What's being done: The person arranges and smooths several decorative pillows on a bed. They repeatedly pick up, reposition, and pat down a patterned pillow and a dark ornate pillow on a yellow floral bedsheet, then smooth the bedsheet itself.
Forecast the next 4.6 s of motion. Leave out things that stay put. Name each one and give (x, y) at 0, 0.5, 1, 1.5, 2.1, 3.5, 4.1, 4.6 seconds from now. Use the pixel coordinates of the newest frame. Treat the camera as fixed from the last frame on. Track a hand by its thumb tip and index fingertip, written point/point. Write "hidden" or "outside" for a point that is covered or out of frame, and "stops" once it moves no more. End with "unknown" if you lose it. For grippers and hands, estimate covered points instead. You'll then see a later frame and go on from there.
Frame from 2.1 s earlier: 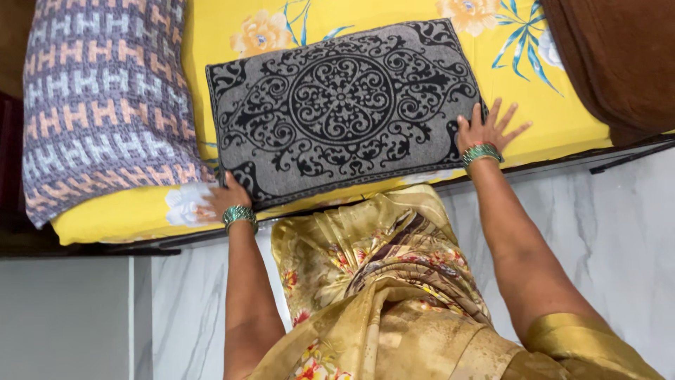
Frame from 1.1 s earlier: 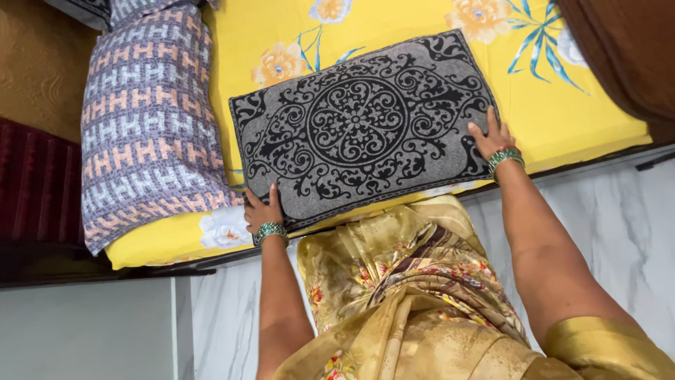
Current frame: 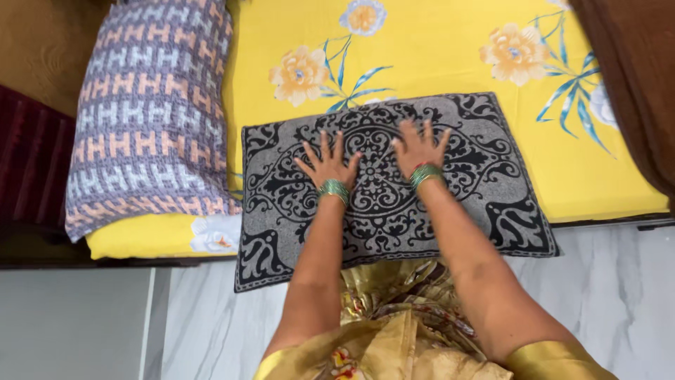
gray pillow with black ornate pattern: (377, 169) (377, 169) (377, 169) (377, 169) (377, 169) (417, 183) (416, 180) (422, 194)
left hand: (359, 153)/(339, 133) (273, 177)/(251, 169) (372, 194)/(351, 168) (290, 209)/(263, 195) (366, 206)/(346, 180) (346, 300)/(337, 279) (315, 241)/(305, 226) (333, 285)/(319, 251)
right hand: (398, 142)/(404, 122) (457, 127)/(475, 111) (405, 175)/(412, 151) (466, 167)/(481, 144) (382, 200)/(384, 176) (600, 161)/(625, 149) (469, 240)/(503, 227) (439, 234)/(455, 205)

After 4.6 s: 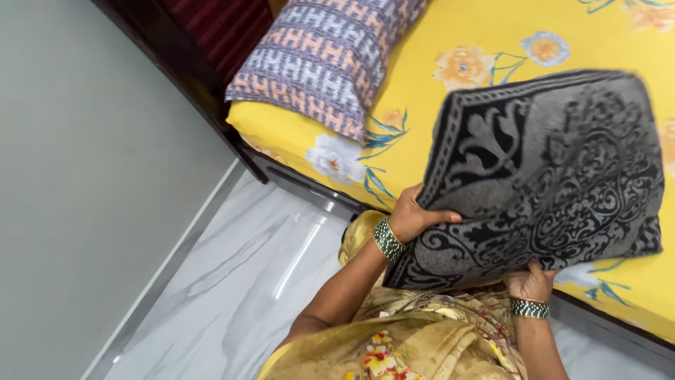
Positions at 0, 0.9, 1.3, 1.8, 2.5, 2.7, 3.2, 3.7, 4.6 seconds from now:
gray pillow with black ornate pattern: (564, 195) outside outside outside stops
purple H-patterned pillow: (327, 47) (327, 47) (327, 47) (340, 31) (339, 36) (346, 53) (365, 66) (371, 59) (371, 59)
left hand: (458, 218)/(455, 189) outside (245, 56)/(203, 53) (290, 96)/(275, 97) (290, 96)/(272, 95) (288, 103)/(261, 98) (304, 111)/(275, 107) (292, 118)/(270, 114) (264, 166)/(264, 158)
right hand: (528, 252)/(556, 237) outside (328, 65)/(332, 45) (357, 54)/(376, 40) (374, 38)/(383, 32) (378, 41)/(390, 34) (406, 128)/(402, 111) (390, 117)/(393, 102) (380, 156)/(393, 142)

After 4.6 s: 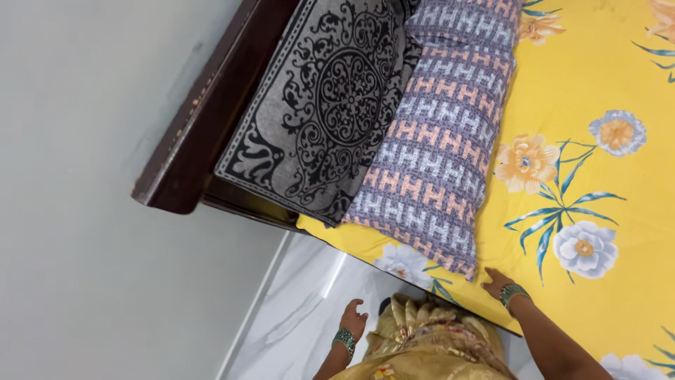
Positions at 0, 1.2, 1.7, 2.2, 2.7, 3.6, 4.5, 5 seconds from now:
gray pillow with black ornate pattern: (348, 97) (339, 95) (316, 60) (337, 68) (339, 62) (332, 57) stops
left hand: (368, 309)/(363, 294) (313, 70)/(274, 50) (290, 21)/(266, 12) (315, 43)/(294, 35) (321, 35)/(291, 19) (355, 134)/(351, 125) (375, 186)/(370, 185) (362, 201)/(345, 196)
right hand: (473, 281)/(480, 257) (429, 211)/(462, 183) (427, 208)/(461, 183) (428, 209)/(462, 184) (427, 209)/(460, 184) (429, 211)/(461, 187) (442, 203)/(481, 205) (427, 203)/(461, 196)

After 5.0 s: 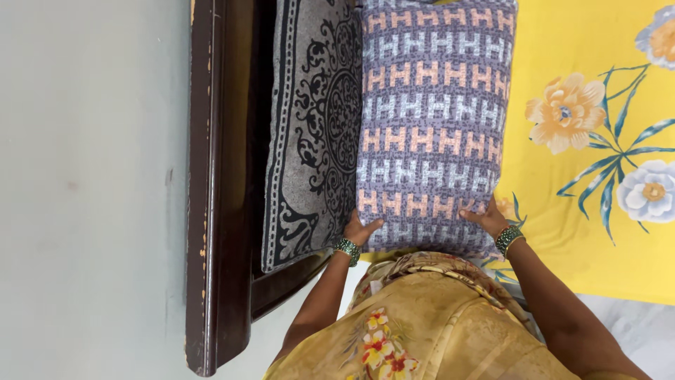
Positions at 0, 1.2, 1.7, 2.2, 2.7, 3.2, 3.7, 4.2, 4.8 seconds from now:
gray pillow with black ornate pattern: (332, 121) (332, 121) (332, 121) (332, 121) (335, 112) (349, 113) (335, 116) (361, 108) (369, 114)
left hand: (382, 220)/(355, 210) (413, 234)/(395, 189) (362, 171)/(349, 141) (306, 132)/(270, 126) (286, 118)/(252, 120) (288, 126)/(255, 129) (275, 129)/(241, 132) (301, 137)/(270, 141) (323, 134)/(290, 132)
right hand: (459, 211)/(488, 185) (417, 200)/(419, 151) (413, 196)/(411, 151) (452, 196)/(493, 157) (442, 188)/(473, 150) (447, 165)/(467, 140) (473, 170)/(487, 159) (448, 106)/(466, 101) (478, 140)/(499, 127)

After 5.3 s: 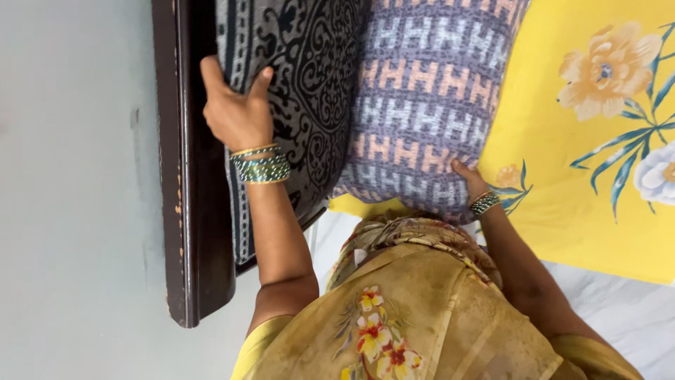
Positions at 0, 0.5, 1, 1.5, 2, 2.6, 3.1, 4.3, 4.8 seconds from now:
gray pillow with black ornate pattern: (311, 58) (301, 80) (324, 71) (321, 74) (327, 76) stops
left hand: (270, 69)/(232, 71) (252, 61)/(211, 61) (274, 69)/(230, 50) (271, 165)/(213, 130) (321, 163)/(326, 138) (372, 194)/(363, 158) (373, 196)/(369, 158) (369, 197)/(371, 161) (360, 204)/(362, 176)
right hand: (455, 163)/(469, 164) (447, 182)/(456, 181) (443, 184)/(463, 187) (445, 227)/(455, 217) (452, 207)/(485, 160) (348, 103)/(355, 89) (368, 14)/(365, 12) outside (395, 9)/outside

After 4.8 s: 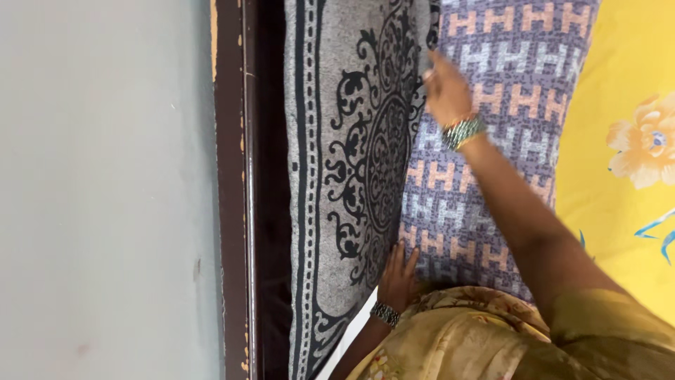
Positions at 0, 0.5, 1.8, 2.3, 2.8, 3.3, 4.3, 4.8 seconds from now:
left hand: (414, 275)/(413, 246) (400, 281)/(399, 250) (400, 282)/(398, 256) (410, 330)/(391, 309) (417, 295)/(408, 272) (395, 248)/(389, 218) (391, 65)/(389, 31) (417, 36)/(419, 14)
right hand: (430, 76)/(431, 56) (430, 35)/(419, 43) (482, 227)/(487, 198) (520, 278)/(520, 245) (499, 292)/(494, 258) (461, 252)/(456, 218) (459, 248)/(458, 219) (460, 241)/(459, 212)

